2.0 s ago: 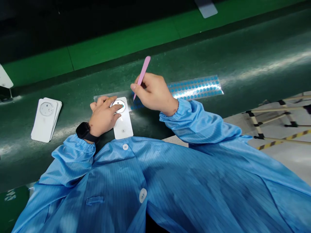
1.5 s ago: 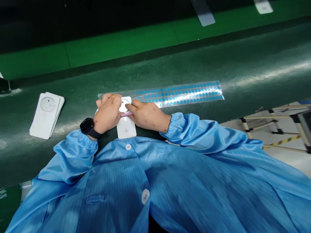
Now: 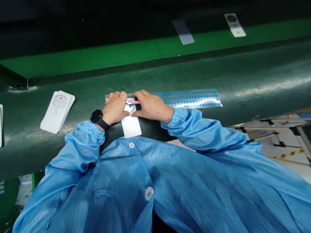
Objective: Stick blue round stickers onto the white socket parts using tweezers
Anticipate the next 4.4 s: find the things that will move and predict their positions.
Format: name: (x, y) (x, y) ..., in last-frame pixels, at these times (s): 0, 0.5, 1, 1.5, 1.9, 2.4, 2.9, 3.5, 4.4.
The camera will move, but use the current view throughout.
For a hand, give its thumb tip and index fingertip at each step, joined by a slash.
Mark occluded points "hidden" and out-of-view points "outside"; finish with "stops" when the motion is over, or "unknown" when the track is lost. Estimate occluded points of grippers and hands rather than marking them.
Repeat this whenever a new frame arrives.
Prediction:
pink tweezers: (135, 102) (129, 35) (133, 58) (158, 74) (147, 91) (146, 92) (136, 87) (132, 88) (132, 90)
white panel with round ring: (130, 118) (116, 65) (102, 45) stops
white panel with round ring: (56, 112) (56, 112) (57, 111) (92, 114) (119, 117) (118, 118) (126, 118) (123, 120) (124, 120)
blue round sticker: (131, 106) (121, 51) hidden hidden hidden hidden hidden hidden hidden
blue round sticker: hidden hidden hidden hidden (140, 109) (139, 110) (128, 108) stops
left hand: (124, 114)/(125, 102) (78, 101)/(69, 92) (64, 117)/(52, 113) unknown
right hand: (133, 113)/(131, 100) (122, 53)/(123, 51) (124, 72)/(126, 70) (144, 73)/(145, 82) (139, 98)/(141, 99) (139, 99)/(141, 102) (125, 96)/(127, 100) stops

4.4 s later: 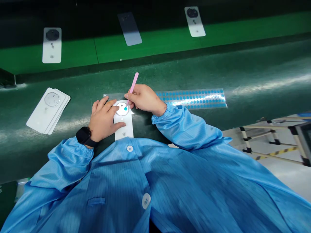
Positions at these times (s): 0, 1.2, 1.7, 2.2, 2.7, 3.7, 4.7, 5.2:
pink tweezers: (132, 88) (132, 88) (131, 88) (130, 88) (131, 114) (130, 114) (127, 113) (118, 63)
white panel with round ring: (123, 120) (123, 120) (123, 120) (123, 120) (123, 120) (124, 121) (123, 122) (108, 86)
blue round sticker: (126, 108) (126, 108) (126, 109) (125, 109) (126, 108) hidden hidden (109, 71)
left hand: (122, 123)/(119, 109) (122, 122)/(119, 109) (121, 123)/(122, 110) (121, 122)/(124, 112) (121, 123)/(121, 110) (125, 123)/(123, 107) (126, 124)/(121, 107) (93, 87)/(82, 71)
right hand: (124, 96)/(127, 100) (125, 96)/(127, 100) (124, 96)/(126, 101) (123, 96)/(125, 101) (132, 112)/(127, 109) (130, 114)/(128, 113) (127, 112)/(126, 112) (110, 75)/(111, 73)

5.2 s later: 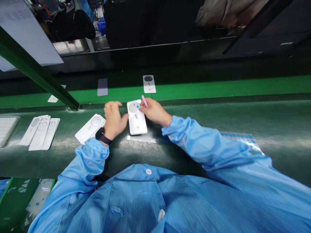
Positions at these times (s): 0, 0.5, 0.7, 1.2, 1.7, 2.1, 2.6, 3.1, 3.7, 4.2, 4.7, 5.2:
pink tweezers: (145, 102) (136, 86) (135, 84) (143, 98) (157, 118) (160, 140) (177, 118) (177, 115) (174, 119) (171, 116) (187, 111) (169, 119)
white panel with round ring: (137, 117) (113, 81) stops
gray-backed white panel: (103, 87) (98, 84) (96, 85) (63, 98) (64, 124) (65, 141) stops
gray-backed white panel: (149, 84) (143, 82) (142, 81) (144, 101) (147, 132) (138, 148) (148, 145) (150, 144) (150, 146) (150, 144) (155, 156) (151, 147)
blue round sticker: hidden hidden hidden hidden hidden hidden hidden hidden (160, 133) (155, 129) (165, 123) (154, 134)
left hand: (124, 116)/(121, 105) (105, 94)/(98, 90) (99, 92)/(92, 86) (62, 125)/(70, 107) unknown
right hand: (138, 109)/(139, 108) (132, 92)/(138, 87) (131, 91)/(135, 87) unknown

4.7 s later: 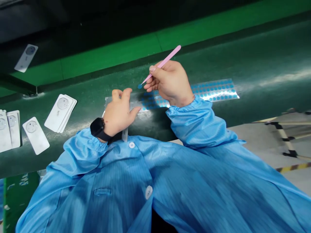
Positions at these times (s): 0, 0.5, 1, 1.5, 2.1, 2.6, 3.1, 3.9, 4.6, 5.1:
pink tweezers: (161, 65) (144, 81) (140, 86) (136, 88) (138, 86) (151, 73) (149, 75) (150, 70) (137, 83) (138, 86)
gray-backed white panel: (124, 126) (124, 118) (123, 117) (124, 118) (124, 118) (105, 94) (60, 61) stops
white panel with round ring: (59, 113) (59, 113) (59, 113) (59, 113) (59, 113) (59, 113) (59, 113) (100, 115) (127, 116) (129, 118)
blue round sticker: (140, 87) (131, 104) (130, 107) (129, 108) (129, 106) (139, 91) (136, 94) (135, 93) (129, 104) (129, 105)
left hand: (131, 109)/(129, 92) (128, 121)/(130, 103) (127, 118)/(124, 106) (129, 121)/(124, 110) (129, 121)/(125, 109) (109, 91)/(107, 77) (52, 77)/(37, 65) unknown
right hand: (143, 64)/(150, 74) (128, 87)/(136, 90) (128, 94)/(133, 95) (125, 97)/(130, 97) (125, 91)/(132, 92) (134, 74)/(143, 84) (132, 76)/(142, 85) (131, 71)/(142, 82) (128, 91)/(130, 94) (127, 93)/(130, 93)

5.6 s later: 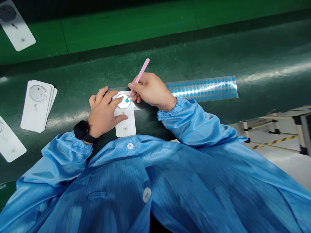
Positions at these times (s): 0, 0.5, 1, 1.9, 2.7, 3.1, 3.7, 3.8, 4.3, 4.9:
pink tweezers: (139, 77) (138, 77) (137, 77) (139, 86) stops
right hand: (123, 86)/(130, 85) (122, 86)/(129, 85) (121, 86)/(129, 88) (125, 93)/(127, 95) (126, 92)/(128, 94) (125, 91)/(127, 93) (124, 91)/(126, 94) (124, 92)/(126, 95) (126, 93)/(128, 95) (125, 95)/(127, 96)

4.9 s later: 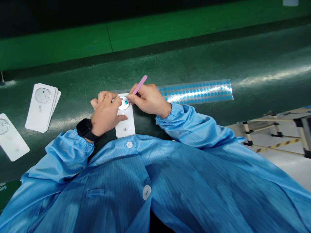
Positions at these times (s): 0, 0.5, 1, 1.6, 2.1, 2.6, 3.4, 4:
pink tweezers: (138, 87) (136, 89) (138, 86) (118, 57) (130, 14) (158, 66) (153, 77) (136, 77)
white panel with round ring: (125, 115) (124, 116) (124, 116) (92, 80) (86, 35) stops
white panel with round ring: (40, 107) (40, 107) (40, 107) (40, 107) (44, 106) (106, 114) (122, 113) (124, 113)
blue round sticker: (126, 102) (124, 102) (126, 102) (86, 60) (85, 23) stops
blue round sticker: hidden hidden hidden hidden hidden hidden (141, 96) (127, 100)
left hand: (122, 117)/(121, 105) (122, 117)/(121, 104) (122, 116)/(121, 100) (83, 78)/(64, 55) (54, 107)/(36, 96) (100, 103)/(96, 83) (119, 113)/(119, 100) (123, 114)/(122, 100)
right hand: (125, 97)/(127, 98) (124, 97)/(127, 99) (126, 92)/(130, 94) (108, 76)/(111, 68) (121, 42)/(127, 39) (138, 71)/(146, 80) (139, 87)/(145, 87) (125, 87)/(130, 90)

